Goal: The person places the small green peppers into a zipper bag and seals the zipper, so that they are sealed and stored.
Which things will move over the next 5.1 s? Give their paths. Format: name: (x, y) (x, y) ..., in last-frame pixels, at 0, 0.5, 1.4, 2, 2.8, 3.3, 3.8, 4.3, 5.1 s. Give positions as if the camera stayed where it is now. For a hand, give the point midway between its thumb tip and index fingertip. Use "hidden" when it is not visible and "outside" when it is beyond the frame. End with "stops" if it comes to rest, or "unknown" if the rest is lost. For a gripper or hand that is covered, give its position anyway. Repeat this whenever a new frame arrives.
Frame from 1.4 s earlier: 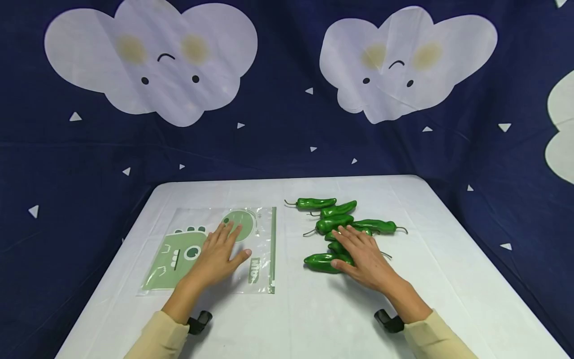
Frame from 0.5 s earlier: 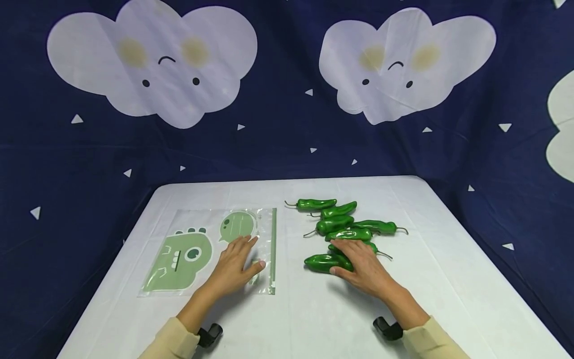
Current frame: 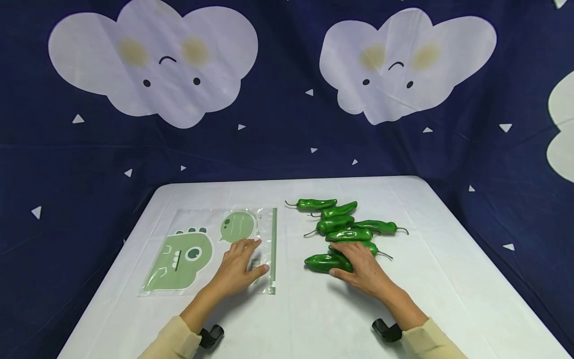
left hand: (264, 255) (269, 258) (273, 262) (276, 260) (275, 262) (270, 262) (270, 263) (269, 262) (263, 261)
right hand: (331, 259) (335, 261) (340, 262) (340, 263) (341, 263) (341, 263) (342, 263) stops

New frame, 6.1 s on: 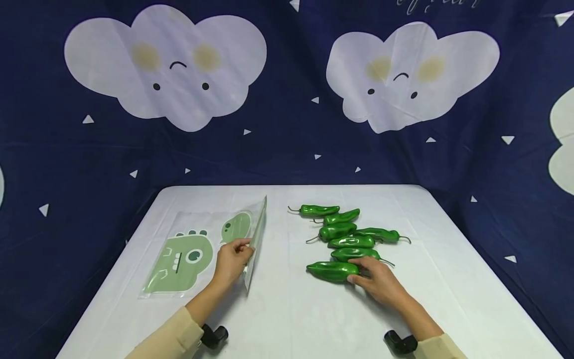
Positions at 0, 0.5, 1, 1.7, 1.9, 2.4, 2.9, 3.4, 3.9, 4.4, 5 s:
clear zipper bag with green dinosaur print: (213, 252) (213, 252) (213, 250) (216, 246) (217, 244) (222, 240) (223, 238) (226, 233) (228, 231) stops
small green pepper: (333, 271) (333, 264) (327, 258) (317, 241) (315, 236) (307, 225) (302, 218) (293, 209) (290, 205) (292, 208) (292, 211)
left hand: (252, 245) (253, 244) (250, 240) (250, 235) (249, 231) (250, 223) (249, 220) (251, 218) (253, 220) (252, 219) (251, 214)
right hand: (350, 270) (350, 265) (344, 259) (333, 241) (330, 236) (323, 223) (318, 217) (308, 206) (305, 202) (307, 206) (306, 209)

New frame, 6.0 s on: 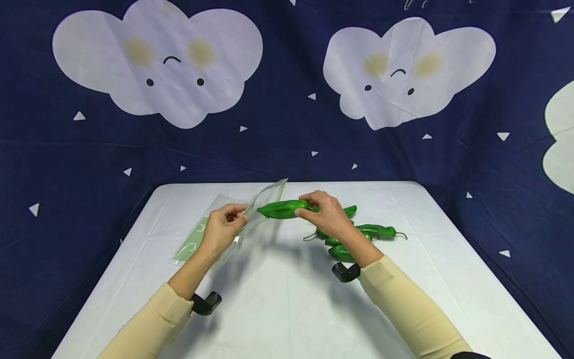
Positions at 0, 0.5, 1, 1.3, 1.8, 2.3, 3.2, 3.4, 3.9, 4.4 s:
clear zipper bag with green dinosaur print: (231, 227) (231, 226) (229, 226) (231, 225) (233, 224) (238, 223) (241, 222) (240, 222) stops
small green pepper: (284, 209) (281, 206) (277, 204) (272, 205) (269, 203) (266, 202) (257, 210) stops
left hand: (249, 213) (247, 211) (247, 210) (247, 206) (248, 202) (250, 197) (247, 198) (245, 198) (242, 199) (240, 200)
right hand: (298, 206) (293, 202) (289, 199) (284, 200) (281, 199) (278, 197) (279, 195) (286, 196) (304, 204) (321, 216)

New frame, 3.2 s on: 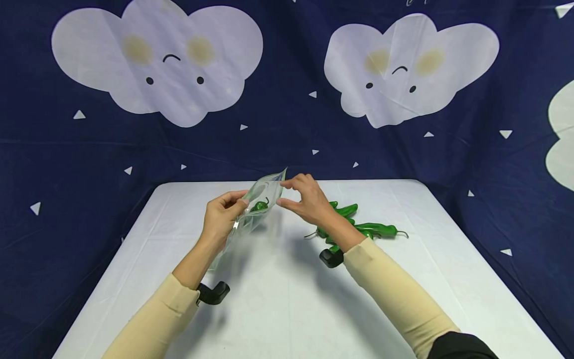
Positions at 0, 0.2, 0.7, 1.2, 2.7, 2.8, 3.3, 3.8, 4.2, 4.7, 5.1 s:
small green pepper: (341, 251) (341, 251) (341, 251) (341, 251) (341, 251) (352, 252) (354, 254) (356, 255) (356, 256) (353, 258) (347, 247)
right hand: (280, 194) (287, 195) (305, 203) (322, 215) (357, 245) (358, 247) (365, 252) (368, 255) (368, 255) (368, 252) (362, 245)

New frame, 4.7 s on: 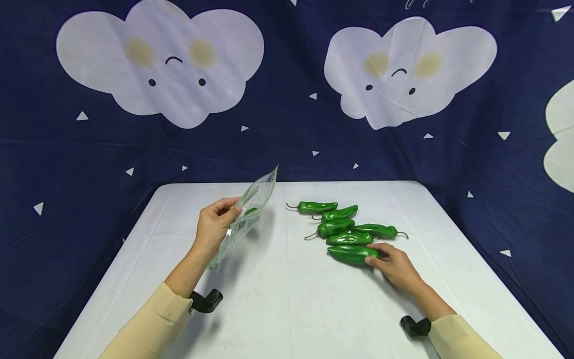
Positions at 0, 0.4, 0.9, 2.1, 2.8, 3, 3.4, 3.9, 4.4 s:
small green pepper: (249, 212) (249, 212) (251, 213) (252, 215) (254, 217) (253, 217) (252, 219) (249, 221) (246, 223)
small green pepper: (353, 255) (348, 245) (339, 234) (312, 205) (298, 200) (293, 200) (284, 203) (279, 210) (274, 212)
right hand: (368, 253) (362, 246) (353, 232) (328, 204) (311, 197) (305, 196) (296, 199) (292, 205) (287, 206)

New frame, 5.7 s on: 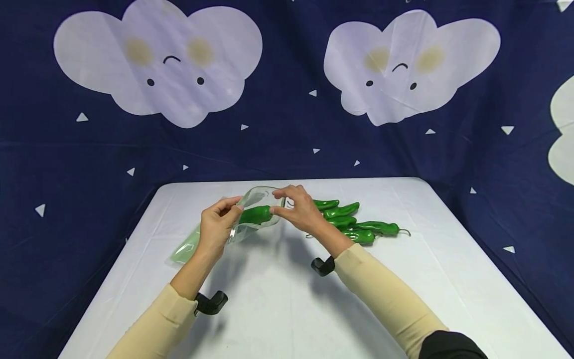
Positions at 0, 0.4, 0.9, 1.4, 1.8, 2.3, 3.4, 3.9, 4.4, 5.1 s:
right hand: (273, 203) (283, 202) (297, 206) (312, 215) (328, 219) (345, 223) (360, 232) (365, 236) (369, 241) (371, 240)

